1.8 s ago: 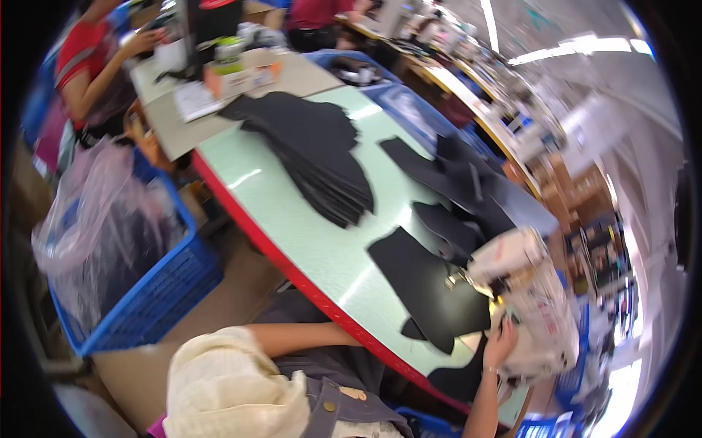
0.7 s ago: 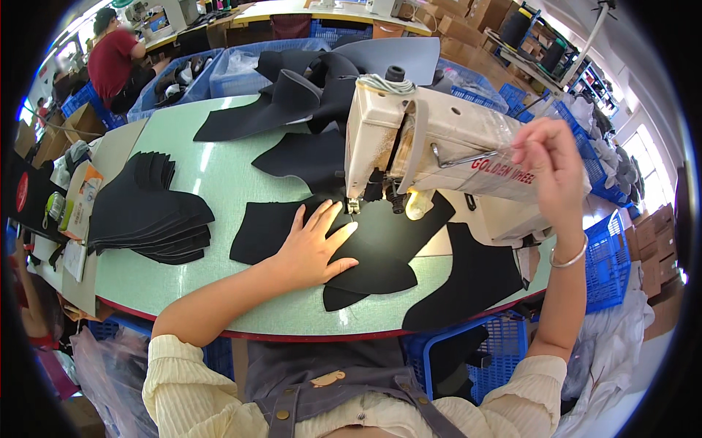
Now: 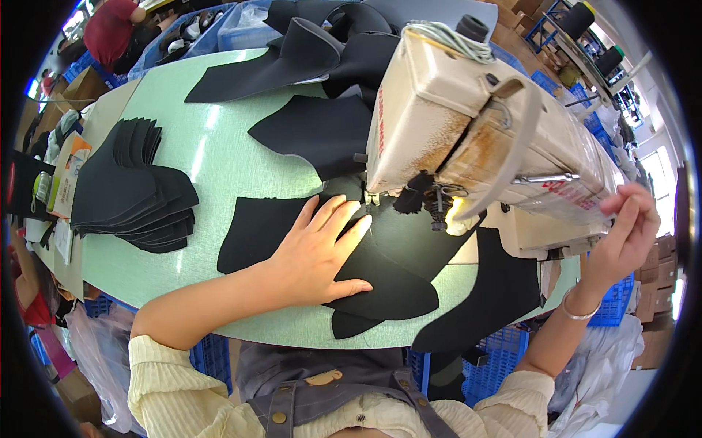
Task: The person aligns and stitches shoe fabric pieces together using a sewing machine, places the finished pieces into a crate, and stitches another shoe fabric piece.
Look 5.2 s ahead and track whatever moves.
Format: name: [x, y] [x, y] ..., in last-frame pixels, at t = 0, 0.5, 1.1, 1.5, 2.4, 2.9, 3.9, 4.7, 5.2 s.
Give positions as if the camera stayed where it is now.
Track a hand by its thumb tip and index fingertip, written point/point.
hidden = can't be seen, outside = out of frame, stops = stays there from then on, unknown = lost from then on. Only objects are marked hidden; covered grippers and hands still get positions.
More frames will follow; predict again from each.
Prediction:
black fabric shoe upper, two joined panels: [373, 261] [366, 261] [368, 265] [363, 260] [363, 250] [361, 238] [355, 241] [342, 231] [349, 228]
left hand: [366, 286]/[366, 219] [355, 282]/[357, 220] [355, 284]/[353, 222] [353, 275]/[353, 217] [349, 267]/[355, 218] [333, 304]/[350, 250] [314, 276]/[349, 236] [315, 251]/[356, 230] [311, 255]/[349, 235]
right hand: [632, 201]/[630, 192] [397, 246]/[385, 223] [390, 259]/[378, 228] [389, 254]/[378, 219] [390, 248]/[383, 230] [398, 291]/[400, 282] [388, 281]/[375, 244] [394, 266]/[386, 247] [397, 269]/[384, 252]

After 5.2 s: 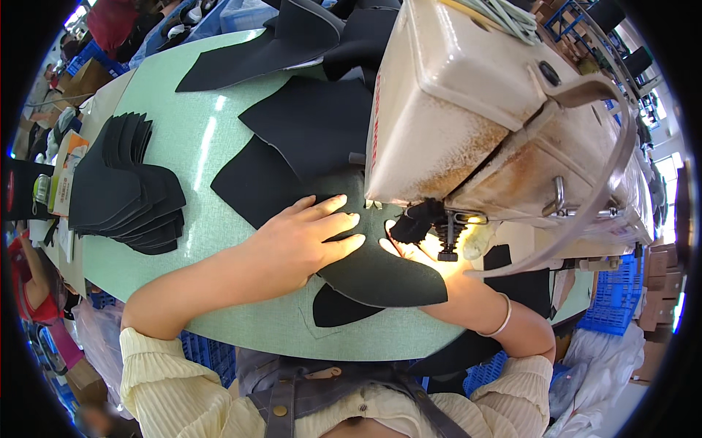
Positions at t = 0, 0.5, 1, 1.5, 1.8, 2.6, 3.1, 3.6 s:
black fabric shoe upper, two joined panels: [356, 233] [354, 229] [359, 213] [361, 211] [359, 204] [350, 194] [350, 190] [347, 177]
left hand: [314, 258]/[357, 239] [316, 229]/[356, 219] [329, 257]/[364, 235] [323, 238]/[360, 229] [322, 247]/[357, 230] [333, 259]/[356, 241] [338, 257]/[362, 244] [337, 245]/[357, 229]
right hand: [408, 278]/[395, 259] [418, 255]/[419, 244] [418, 261]/[393, 234] [417, 250]/[410, 232] [423, 256]/[402, 234] [412, 265]/[392, 245] [407, 266]/[390, 248] [419, 255]/[391, 226]

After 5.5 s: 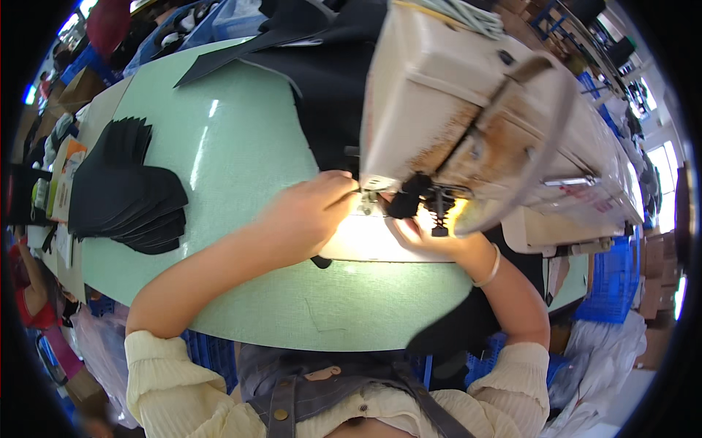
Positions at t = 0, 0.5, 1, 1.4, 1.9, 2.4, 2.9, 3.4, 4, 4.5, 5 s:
black shoe fabric piece: [483, 307] [474, 295] [412, 285] [402, 283] [413, 288] [410, 293] [410, 294] [405, 289] [408, 284] [407, 276] [409, 275]
black shoe fabric piece: [115, 192] [104, 188] [104, 179] [166, 193] [325, 282] [330, 291] [331, 291] [329, 288] [330, 282] stops
left hand: [333, 220]/[349, 199] [107, 228]/[96, 194] [109, 215]/[98, 187] [186, 232]/[206, 200] [346, 304]/[342, 239] [357, 291]/[358, 229] [357, 288]/[355, 235] [355, 282]/[358, 220] [357, 276]/[338, 237] [354, 272]/[358, 211] [358, 272]/[341, 231]
right hand: [399, 216]/[390, 200] [470, 231]/[469, 208] [400, 257]/[392, 220] [395, 247]/[390, 212] [389, 253]/[391, 222] [387, 256]/[388, 225] [384, 256]/[380, 221] [385, 252]/[377, 216] [394, 247]/[391, 233] [382, 240]/[371, 207] [383, 239]/[374, 202]

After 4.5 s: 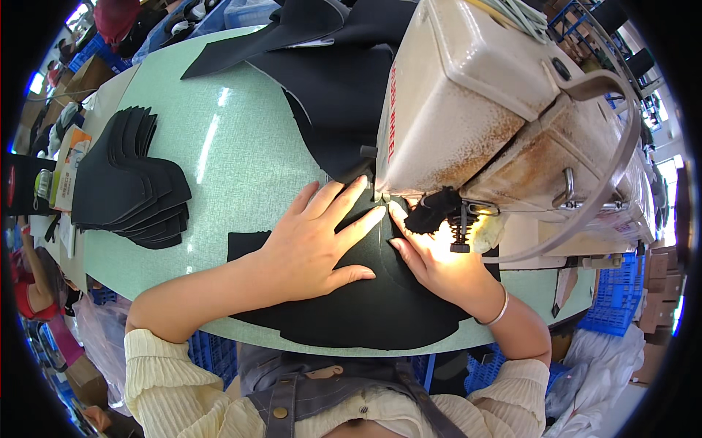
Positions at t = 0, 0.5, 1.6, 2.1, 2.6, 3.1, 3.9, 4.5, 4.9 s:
black fabric shoe upper, two joined panels: [343, 146] [343, 146] [343, 146] [343, 146] [343, 146] [358, 124] [340, 140] stops
black stitched fabric shoe upper: [329, 79] [329, 79] [329, 79] [329, 79] [329, 79] [347, 72] [316, 90] stops
left hand: [366, 275]/[374, 212] [371, 276]/[355, 232] [380, 199]/[374, 185] [390, 197]/[390, 186] [370, 190]/[372, 184] [360, 96]/[342, 69] [367, 198]/[360, 185] [376, 196]/[357, 177] [384, 198]/[375, 192]
right hand: [397, 244]/[388, 208] [398, 243]/[392, 203] [405, 238]/[402, 206] [407, 237]/[402, 204] [433, 218]/[434, 202] [468, 164]/[468, 150] [446, 205]/[448, 192] [424, 218]/[421, 202] [428, 221]/[419, 205]

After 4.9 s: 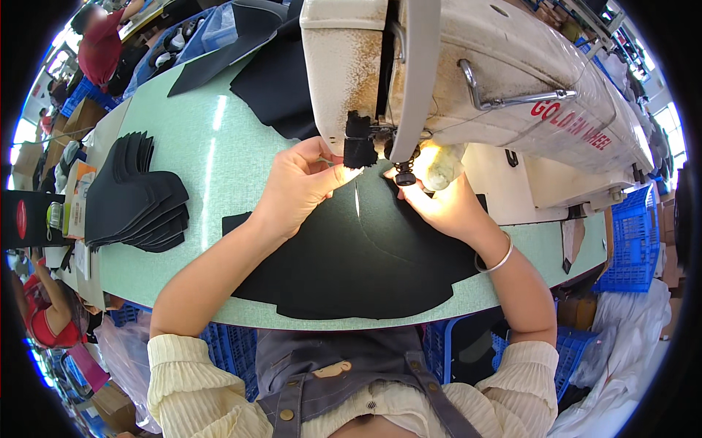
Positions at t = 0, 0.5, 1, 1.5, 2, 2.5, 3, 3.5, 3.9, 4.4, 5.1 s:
left hand: [355, 170]/[347, 166] [354, 168]/[359, 165] [351, 167]/[351, 159] [354, 170]/[360, 159] [347, 161]/[346, 158] [350, 218]/[350, 215] [362, 269]/[378, 251] [350, 205]/[353, 194] [351, 201]/[352, 195] [353, 206]/[355, 197] [332, 188]/[326, 188]
right hand: [406, 187]/[395, 173] [404, 188]/[405, 185] [403, 192]/[414, 180] [406, 188]/[403, 183] [406, 189]/[397, 179] [374, 205]/[365, 192] [382, 244]/[381, 245] [489, 149]/[493, 152] [502, 147]/[502, 139] [396, 214]/[394, 197] [436, 152]/[437, 156]

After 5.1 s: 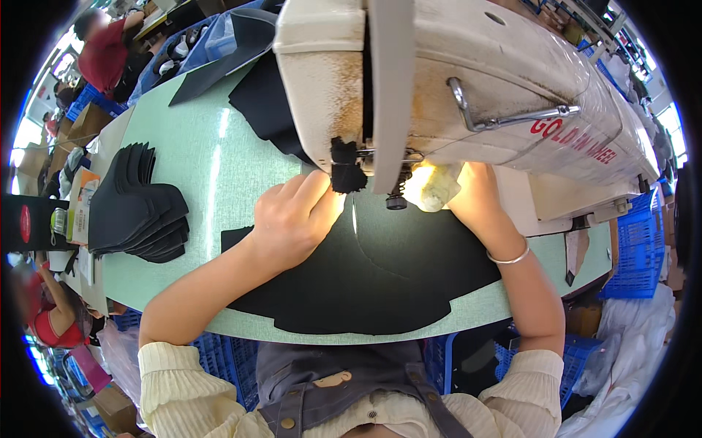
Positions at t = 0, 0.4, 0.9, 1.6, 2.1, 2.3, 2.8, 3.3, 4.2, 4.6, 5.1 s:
small black thread snips: hidden hidden hidden hidden hidden [373, 195] [378, 216] [383, 195] [381, 202] stops
left hand: [330, 202]/[323, 203] [323, 195]/[311, 205] [327, 195]/[314, 205] [326, 185]/[326, 180] [328, 182]/[329, 174] [329, 195]/[339, 186] [353, 220]/[359, 212] [336, 198]/[330, 189] [338, 194]/[332, 195] [338, 192]/[334, 193] [339, 192]/[335, 190]
right hand: [437, 164]/[439, 167] [439, 160]/[440, 166] [441, 161]/[442, 166] [377, 182]/[383, 165] [377, 185]/[379, 174] [379, 195]/[380, 179] [386, 220]/[391, 209] [392, 211]/[394, 195] [391, 211]/[399, 185] [391, 212]/[396, 194] [390, 212]/[393, 193]

